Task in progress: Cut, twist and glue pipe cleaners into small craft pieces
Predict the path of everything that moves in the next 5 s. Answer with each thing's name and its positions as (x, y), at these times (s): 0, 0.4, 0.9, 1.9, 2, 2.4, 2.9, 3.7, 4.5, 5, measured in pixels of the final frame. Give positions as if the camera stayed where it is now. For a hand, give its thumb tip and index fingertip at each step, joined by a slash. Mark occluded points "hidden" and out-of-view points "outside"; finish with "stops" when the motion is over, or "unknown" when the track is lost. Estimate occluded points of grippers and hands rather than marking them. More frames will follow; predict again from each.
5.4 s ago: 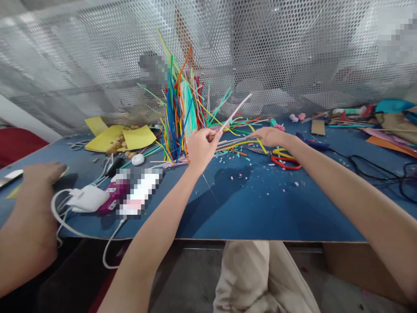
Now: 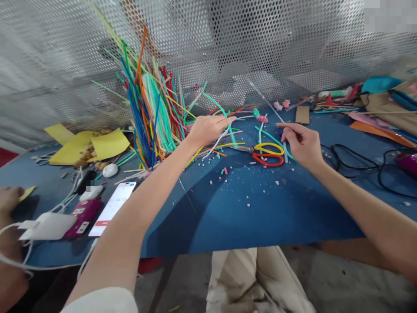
teal pipe cleaner: (223, 111) (190, 120) (189, 124) (200, 133) (201, 129) (192, 125) (192, 126) (194, 132) (213, 149) (214, 150)
thin metal wire: (268, 103) (257, 151) (247, 155) (254, 168) stops
left hand: (224, 126)/(234, 119) (204, 131)/(211, 126) (211, 147)/(210, 142) (223, 161)/(223, 154) (223, 160)/(222, 153) (222, 159)/(220, 154) (222, 158)/(220, 154) (223, 158)/(221, 155) (223, 164)/(219, 164) (229, 176)/(232, 176)
right hand: (287, 131)/(277, 127) (263, 149)/(254, 145) (255, 155)/(245, 156) (244, 176)/(243, 176) (244, 176)/(243, 175) (244, 177)/(243, 176) (243, 177)/(243, 176) (242, 178)/(242, 177) (243, 176)/(244, 175) (244, 176)/(240, 177)

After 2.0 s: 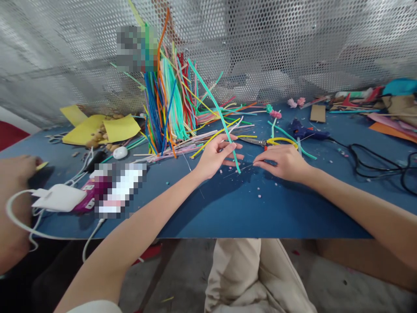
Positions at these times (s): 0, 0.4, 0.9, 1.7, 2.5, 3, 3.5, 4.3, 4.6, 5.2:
teal pipe cleaner: (218, 111) (209, 107) (210, 108) (211, 113) (228, 135) (228, 137) (215, 148) (213, 150) stops
thin metal wire: (267, 157) (268, 157) (268, 158) (269, 158) (270, 158) (268, 158) (268, 159) (271, 153) (271, 152) (277, 144)
left hand: (237, 146)/(236, 140) (236, 144)/(234, 140) (236, 143)/(234, 141) (237, 143)/(235, 142) (235, 152)/(231, 152) (240, 165)/(243, 165) (240, 167)/(243, 169) (239, 173)/(242, 171) (240, 172)/(242, 170) (243, 173)/(243, 172)
right hand: (257, 165)/(255, 165) (256, 166)/(255, 165) (256, 166)/(254, 166) (254, 167)/(253, 167) (255, 165)/(256, 166) (256, 166)/(251, 167) (258, 166)/(252, 169) (257, 165)/(251, 167) (255, 169)/(250, 169) (250, 172)/(253, 168)

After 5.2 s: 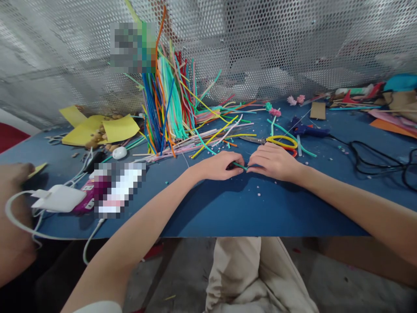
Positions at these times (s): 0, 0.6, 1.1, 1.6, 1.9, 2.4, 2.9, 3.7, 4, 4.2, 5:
teal pipe cleaner: (210, 150) (210, 151) (212, 151) (212, 149) (212, 149) (207, 154) (208, 155) (206, 148) (203, 151) (209, 184) (219, 157)
thin metal wire: (276, 142) (276, 143) (276, 143) (277, 143) (279, 144) (282, 142) (290, 139) (288, 143) (289, 144) (294, 142) (290, 138)
left hand: (242, 171)/(242, 170) (244, 171)/(244, 170) (243, 169)/(243, 168) (245, 166)/(244, 165) (246, 165)/(244, 163) (242, 161)/(242, 161) (249, 164)/(247, 165) (245, 162)/(242, 160) (245, 159)/(242, 164) (252, 163)/(253, 161) (251, 151)/(251, 153)
right hand: (249, 171)/(252, 166) (249, 169)/(254, 166) (250, 167)/(253, 166) (250, 164)/(253, 164) (251, 162)/(252, 163) (255, 159)/(249, 154) (258, 164)/(250, 164) (253, 161)/(250, 161) (254, 157)/(251, 158) (258, 150)/(256, 152) (260, 152)/(258, 154)

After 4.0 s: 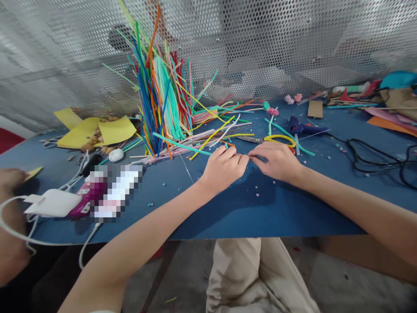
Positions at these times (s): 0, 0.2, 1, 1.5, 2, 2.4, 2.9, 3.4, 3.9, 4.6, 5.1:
teal pipe cleaner: (201, 152) (207, 185) (216, 158) (212, 157) (217, 165) (213, 162) (220, 171) (215, 160) (215, 169) (216, 154) (223, 143)
thin metal wire: (287, 143) (291, 141) (288, 137) (296, 131) (293, 137) (294, 133) (298, 134) (303, 129) (305, 130) (299, 126) (308, 129)
left hand: (243, 159)/(240, 164) (250, 163)/(251, 161) (248, 152)/(249, 153) (247, 157)/(246, 157) (250, 156)/(250, 159) (246, 157)/(244, 159) (254, 159)/(253, 162) (244, 152)/(243, 155) (250, 156)/(249, 156) (242, 154)/(244, 150) (254, 159)/(253, 154)
right hand: (252, 157)/(249, 158) (256, 150)/(254, 152) (258, 152)/(256, 154) (259, 155)/(254, 155) (264, 146)/(260, 150) (261, 158)/(257, 159) (266, 144)/(262, 147) (263, 154)/(261, 156) (266, 144)/(263, 144) (264, 154)/(262, 156) (262, 148)/(258, 146)

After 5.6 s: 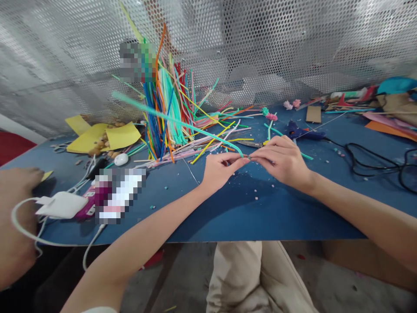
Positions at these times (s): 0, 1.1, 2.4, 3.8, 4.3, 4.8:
teal pipe cleaner: (189, 127) (225, 222) (219, 213) (219, 214) (222, 211) (222, 212)
thin metal wire: (298, 137) (286, 150) (288, 148) (290, 146) stops

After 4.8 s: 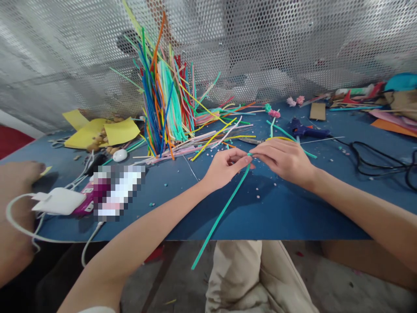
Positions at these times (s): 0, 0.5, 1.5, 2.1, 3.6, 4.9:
teal pipe cleaner: (223, 210) (209, 202) (204, 191) (216, 191) (212, 155) (216, 123)
thin metal wire: (297, 144) (292, 148) (282, 145) (289, 144) (293, 134) (293, 136)
left hand: (253, 159)/(250, 162) (254, 164)/(250, 165) (248, 162)/(241, 170) (252, 165)/(249, 172) (243, 164)/(247, 160) (249, 162)/(247, 161)
right hand: (259, 158)/(252, 156) (259, 158)/(255, 159) (253, 169)/(251, 169) (259, 161)/(256, 162) (258, 159)/(253, 158) (261, 158)/(253, 159)

